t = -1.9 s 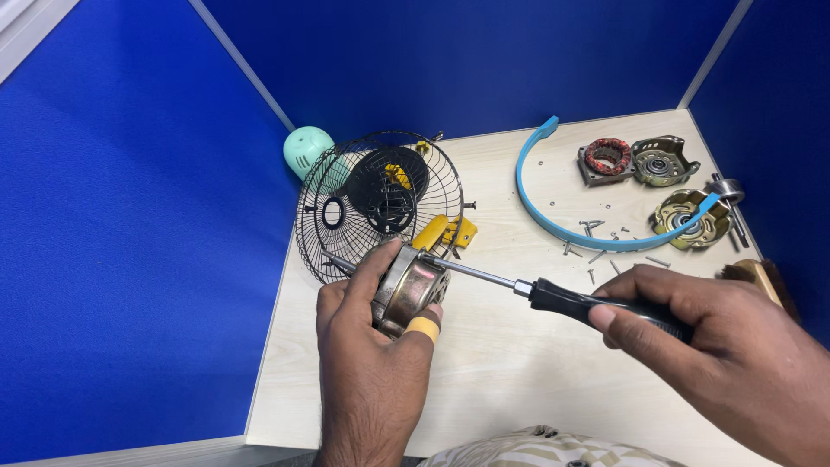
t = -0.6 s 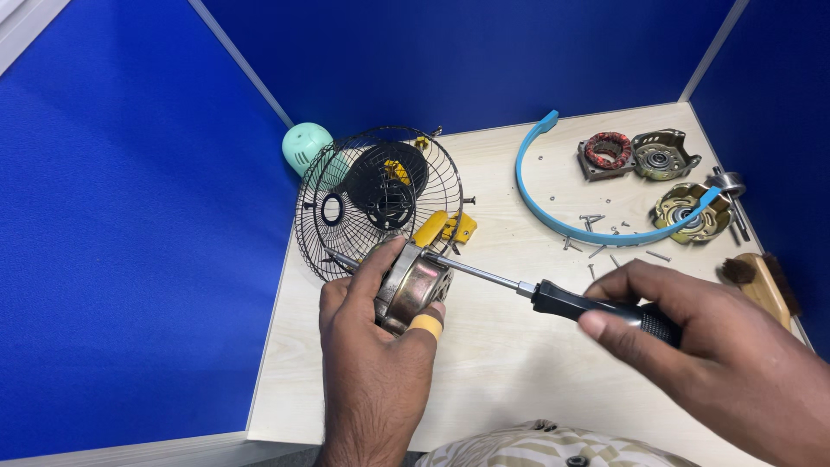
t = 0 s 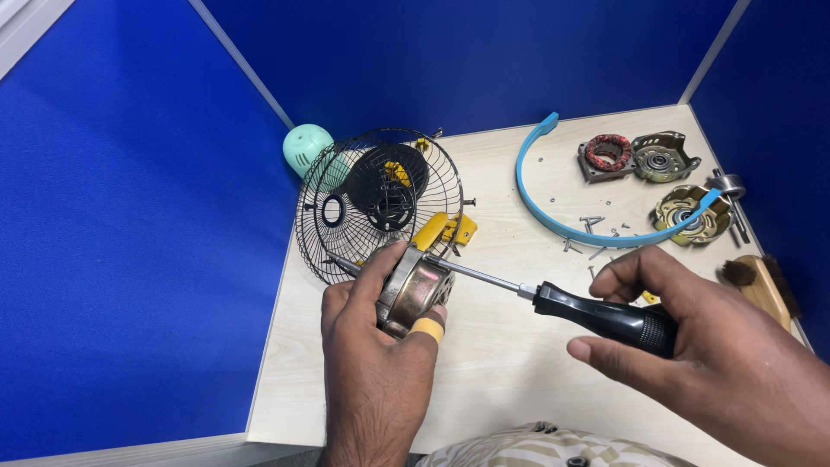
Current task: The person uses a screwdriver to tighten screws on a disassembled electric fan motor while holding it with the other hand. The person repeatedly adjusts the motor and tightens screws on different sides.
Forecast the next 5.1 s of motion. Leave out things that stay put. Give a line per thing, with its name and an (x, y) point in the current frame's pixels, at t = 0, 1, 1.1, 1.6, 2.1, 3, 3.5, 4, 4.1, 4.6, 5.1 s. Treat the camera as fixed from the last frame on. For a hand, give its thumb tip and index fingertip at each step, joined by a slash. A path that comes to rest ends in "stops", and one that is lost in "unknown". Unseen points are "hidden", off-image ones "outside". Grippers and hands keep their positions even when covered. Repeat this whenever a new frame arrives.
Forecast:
right hand: (586, 344)/(617, 315) (599, 326)/(615, 325) (597, 347)/(617, 314) (589, 348)/(612, 324) (598, 320)/(616, 337) (594, 344)/(613, 327) (589, 350)/(607, 326) (590, 355)/(611, 328) (593, 343)/(609, 329) (591, 345)/(607, 323) (592, 350)/(609, 328)

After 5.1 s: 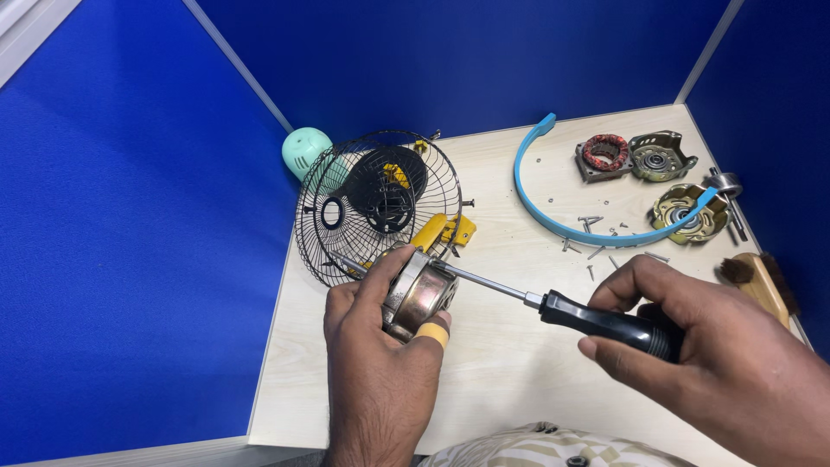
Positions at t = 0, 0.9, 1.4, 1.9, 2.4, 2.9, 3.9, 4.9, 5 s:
metal fan motor: (419, 296) (418, 296) (418, 296) (421, 290) (425, 283) (426, 279) (435, 282) (439, 279) (440, 278)
left hand: (444, 314)/(405, 246) (444, 316)/(405, 252) (445, 317)/(404, 250) (444, 316)/(407, 253) (450, 307)/(414, 245) (445, 312)/(417, 243) (458, 304)/(426, 244) stops
right hand: (593, 350)/(609, 327) (590, 353)/(612, 335) (595, 333)/(606, 342) (587, 324)/(603, 335) (596, 344)/(606, 323) (584, 338)/(596, 315) (588, 338)/(590, 312) (579, 326)/(586, 317) (583, 323)/(590, 324)

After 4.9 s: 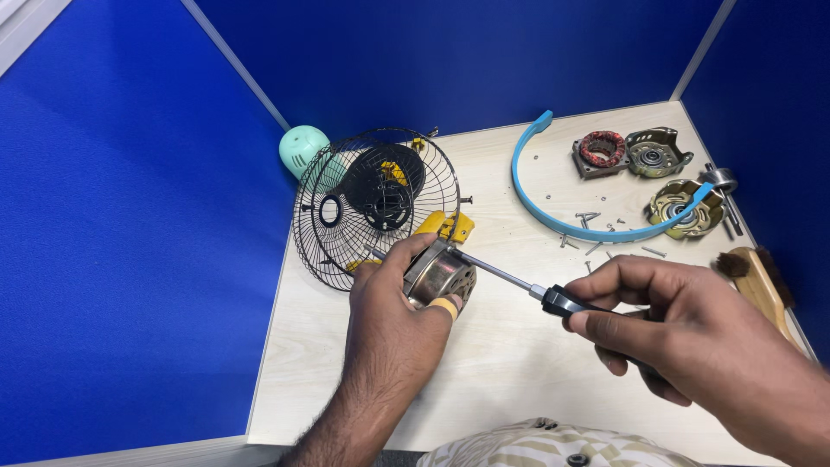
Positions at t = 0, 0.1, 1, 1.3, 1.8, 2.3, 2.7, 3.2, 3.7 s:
metal fan motor: (437, 275) (438, 273) (448, 270) (452, 271) (454, 276) (445, 272) (419, 225) (485, 249) (485, 241)
black-handled screwdriver: (572, 307) (573, 315) (582, 296) (586, 296) (590, 306) (582, 305) (598, 241) (560, 249) (555, 266)
left hand: (462, 294)/(430, 237) (461, 296)/(430, 237) (474, 290)/(437, 233) (480, 291)/(443, 237) (478, 298)/(448, 244) (470, 297)/(435, 238) (450, 250)/(383, 168) (525, 284)/(438, 197) (535, 258)/(454, 190)
right hand: (576, 320)/(583, 311) (580, 317)/(587, 318) (600, 330)/(611, 305) (591, 323)/(605, 295) (599, 338)/(609, 314) (576, 329)/(593, 305) (580, 249)/(599, 271) (536, 233)/(519, 257) (539, 208)/(511, 251)

